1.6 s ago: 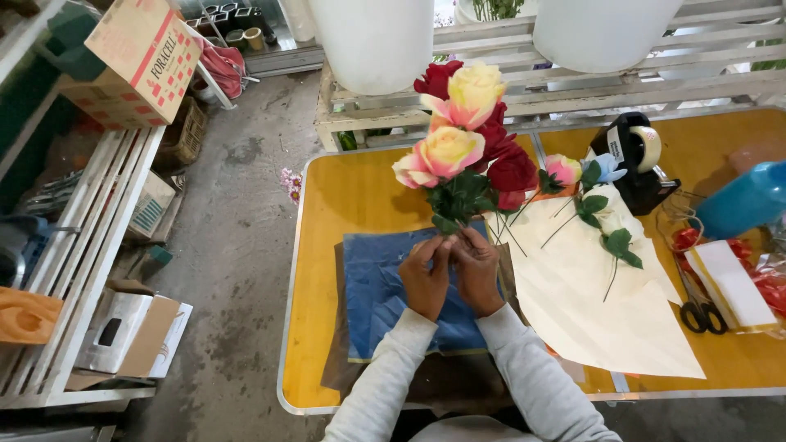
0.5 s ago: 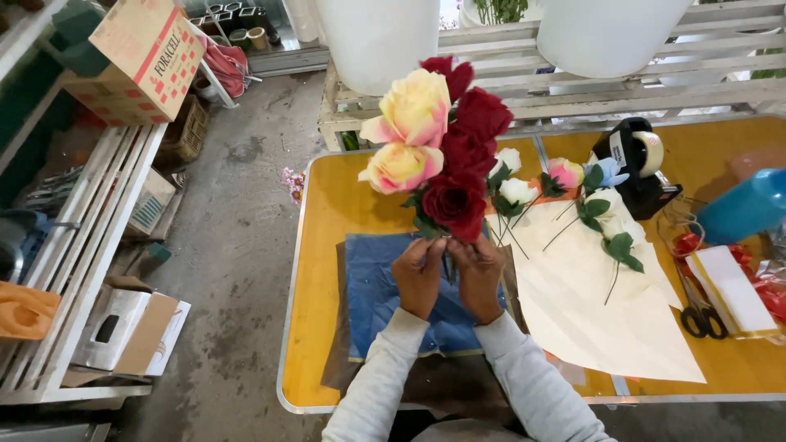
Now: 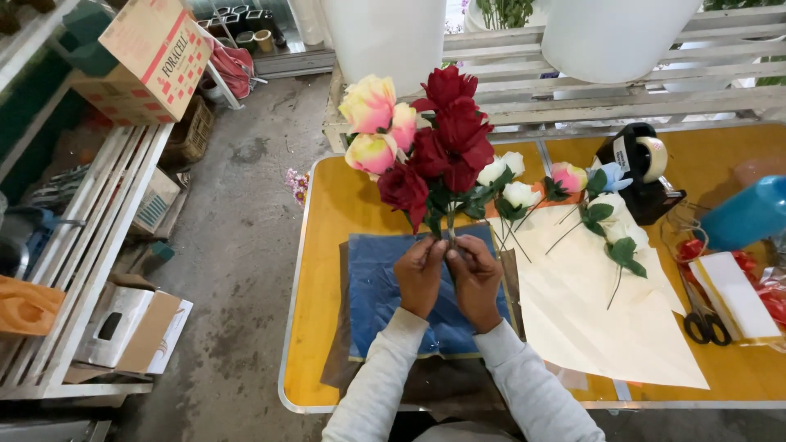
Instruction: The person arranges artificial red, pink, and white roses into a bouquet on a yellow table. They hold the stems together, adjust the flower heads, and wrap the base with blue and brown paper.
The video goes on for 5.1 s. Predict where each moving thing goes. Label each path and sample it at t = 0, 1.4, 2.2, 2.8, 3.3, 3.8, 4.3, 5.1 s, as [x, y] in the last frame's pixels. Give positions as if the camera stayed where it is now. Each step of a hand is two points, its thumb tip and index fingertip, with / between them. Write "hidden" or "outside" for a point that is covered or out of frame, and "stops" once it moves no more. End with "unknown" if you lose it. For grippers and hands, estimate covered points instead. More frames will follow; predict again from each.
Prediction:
bouquet of red and pink roses: [427, 166] [453, 166] [412, 179] [423, 179] [430, 195] [456, 174] [459, 171] [414, 166]
left hand: [437, 242]/[438, 235] [451, 241]/[444, 240] [438, 250]/[428, 256] [435, 255]/[434, 246] [433, 250]/[433, 239] [446, 247]/[446, 244] [455, 258]/[452, 252] [441, 251]/[441, 238]
right hand: [450, 251]/[457, 241] [451, 257]/[450, 240] [443, 262]/[431, 254] [443, 264]/[441, 250] [449, 265]/[447, 257] [454, 254]/[455, 242] [459, 262]/[459, 246] [455, 279]/[457, 257]

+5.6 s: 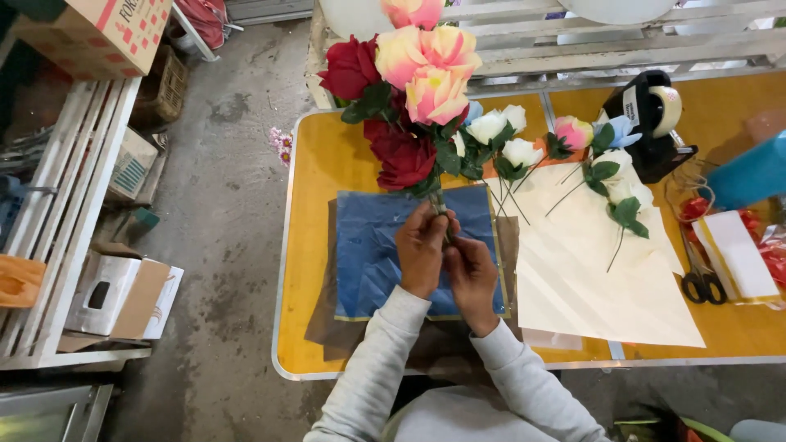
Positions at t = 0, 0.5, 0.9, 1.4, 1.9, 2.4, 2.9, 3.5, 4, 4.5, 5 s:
bouquet of red and pink roses: [411, 123] [388, 146] [394, 162] [379, 174] stops
white rose with leafy stem: [458, 147] [458, 147] [458, 147] [458, 147] [458, 147] [458, 147] [474, 135] [583, 156] [444, 179] [420, 189] [415, 200]
left hand: [444, 217]/[441, 201] [423, 230]/[417, 213] [416, 231]/[408, 214] [402, 244]/[386, 225] [407, 277]/[402, 262] [414, 294]/[413, 281] [432, 317]/[433, 295] [442, 283]/[446, 274] [455, 215]/[461, 219] [439, 226]/[443, 235] [426, 238]/[432, 248]
right hand: [453, 246]/[453, 238] [453, 293]/[455, 265] [461, 304]/[456, 286] [506, 206]/[503, 199] [481, 179]/[486, 182] [491, 171]/[496, 179] [499, 170]/[499, 175] [571, 214]/[570, 212] [473, 261]/[467, 255] [463, 261]/[455, 256] [457, 273]/[443, 264]

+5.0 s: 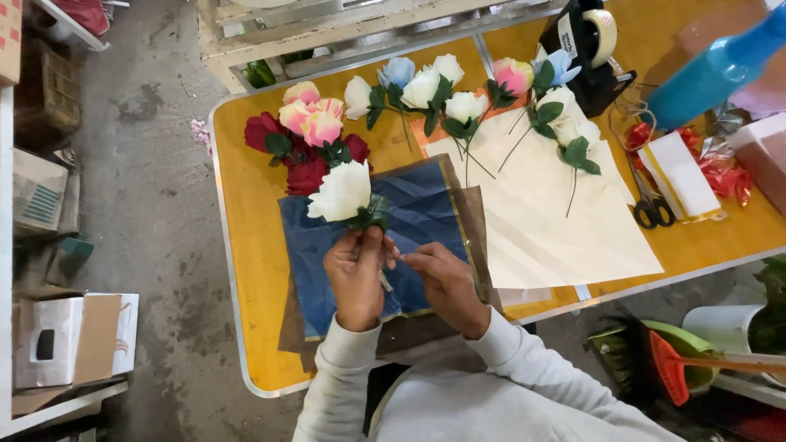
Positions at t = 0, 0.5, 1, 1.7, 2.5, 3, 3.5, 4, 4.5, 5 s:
white rose with leafy stem: [348, 200] [375, 183] [381, 188] [366, 201] [352, 209] [329, 208] [294, 248] [307, 254] [353, 236] [350, 236]
small white rose with leafy stem: [464, 113] [464, 113] [464, 113] [464, 113] [464, 113] [464, 113] [464, 113] [464, 99] [499, 65] [403, 157]
left hand: [376, 228]/[384, 238] [398, 215]/[401, 220] [418, 217]/[428, 216] [388, 227]/[397, 227] [383, 248]/[397, 245] [360, 248]/[371, 237] [345, 277]/[355, 269] [356, 292]/[366, 282] [393, 279]/[402, 270] [389, 276]/[397, 266]
right hand: [416, 258]/[399, 253] [429, 245]/[417, 241] [445, 243]/[437, 239] [417, 255]/[405, 254] [412, 273]/[400, 278] [393, 274]/[384, 282] [404, 226]/[399, 217] [464, 102]/[468, 92] [515, 68]/[516, 64] [417, 159]/[409, 143]

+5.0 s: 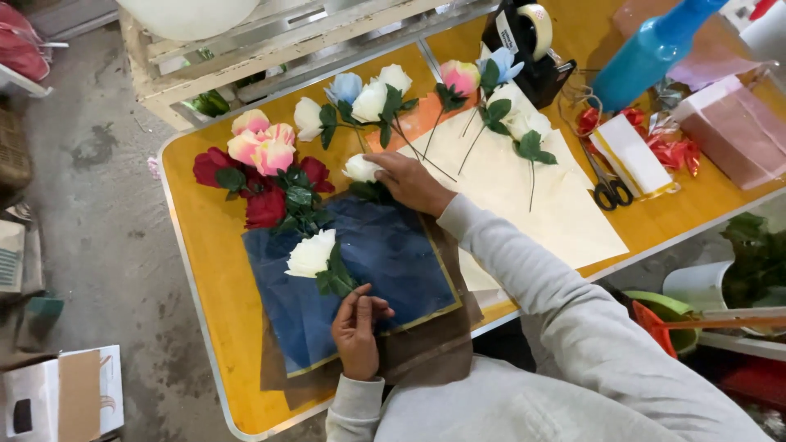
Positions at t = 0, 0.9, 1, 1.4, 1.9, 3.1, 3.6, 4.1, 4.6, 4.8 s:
white rose with leafy stem: [318, 263] [318, 261] [321, 260] [323, 262] [325, 259] [328, 259] [300, 236] [328, 228] [350, 218] [383, 223]
light blue rose with leafy stem: [499, 68] [474, 54] [457, 67] [472, 69] [469, 87] stops
white rose with leafy stem: [372, 104] [372, 104] [372, 104] [372, 104] [372, 104] [488, 81] [476, 116] [363, 178] [415, 174] [415, 179]
single pink and yellow rose: [458, 81] [423, 77] [425, 83] stops
left hand: [364, 298]/[371, 286] [363, 297]/[370, 286] [364, 297]/[371, 286] [365, 300]/[371, 284] [369, 300]/[367, 279] [373, 301]/[374, 282] [357, 280]/[355, 259] [381, 274]/[386, 258] [383, 279]/[387, 268] [393, 284]/[398, 273]
right hand: [378, 174]/[367, 160] [450, 136]/[447, 153] [441, 154]/[437, 168] [454, 156]/[450, 166] [452, 143]/[455, 138] [463, 139]/[465, 139] [479, 198]/[475, 180] [394, 239]/[386, 222] [385, 241]/[383, 222] [408, 238]/[402, 229]

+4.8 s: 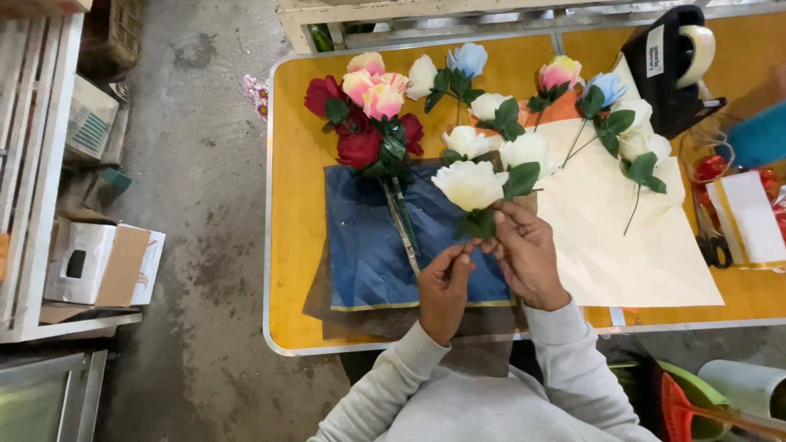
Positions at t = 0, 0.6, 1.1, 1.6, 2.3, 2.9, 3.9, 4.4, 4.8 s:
white rose with leafy stem: [473, 194] [477, 189] [448, 175] [462, 184] [446, 147] [463, 147] [460, 156] [456, 130] [469, 111]
white rose with leafy stem: [526, 160] [540, 170] [531, 142] [518, 151] [504, 103] [515, 98] [518, 113] [518, 81] [543, 61]
left hand: [462, 255]/[469, 247] [457, 245]/[467, 240] [451, 235]/[462, 232] [454, 240]/[462, 240] [458, 214]/[458, 202] [456, 216]/[457, 200] [451, 221]/[451, 207] [451, 209]/[453, 195] [440, 232]/[453, 218]
right hand: [493, 216]/[489, 206] [494, 211]/[488, 204] [473, 208]/[477, 188] [471, 211]/[468, 206] [463, 177]/[469, 167] [473, 170]/[474, 163] [465, 183]/[474, 165] [451, 188]/[457, 184] [461, 174]/[464, 163]

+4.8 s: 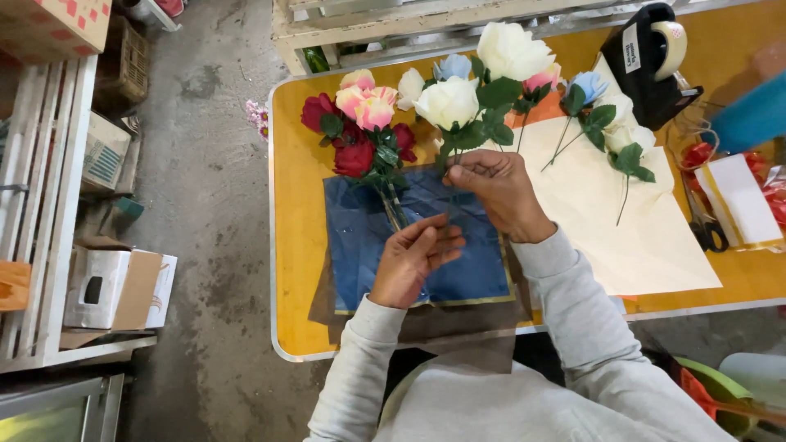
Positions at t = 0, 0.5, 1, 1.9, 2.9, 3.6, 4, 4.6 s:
white rose with leafy stem: [451, 114] [428, 134] [385, 193] [465, 65] [496, 70] [490, 72] [483, 74] [453, 52]
white rose with leafy stem: [512, 63] [481, 80] [414, 145] [539, 16] [557, 9] [560, 6] [552, 16] [535, 20]
left hand: [433, 230]/[445, 216] [433, 234]/[440, 220] [402, 246]/[394, 231] [464, 124]/[472, 142] [499, 126]/[506, 124] [470, 121]/[478, 129] [466, 123]/[475, 130] [432, 118]/[438, 116]
right hand: [447, 173]/[450, 163] [430, 193]/[432, 180] [398, 224]/[395, 226] [479, 96]/[475, 99] [523, 93]/[525, 70] [495, 101]/[504, 83] [487, 106]/[501, 86] [516, 77]/[517, 63]

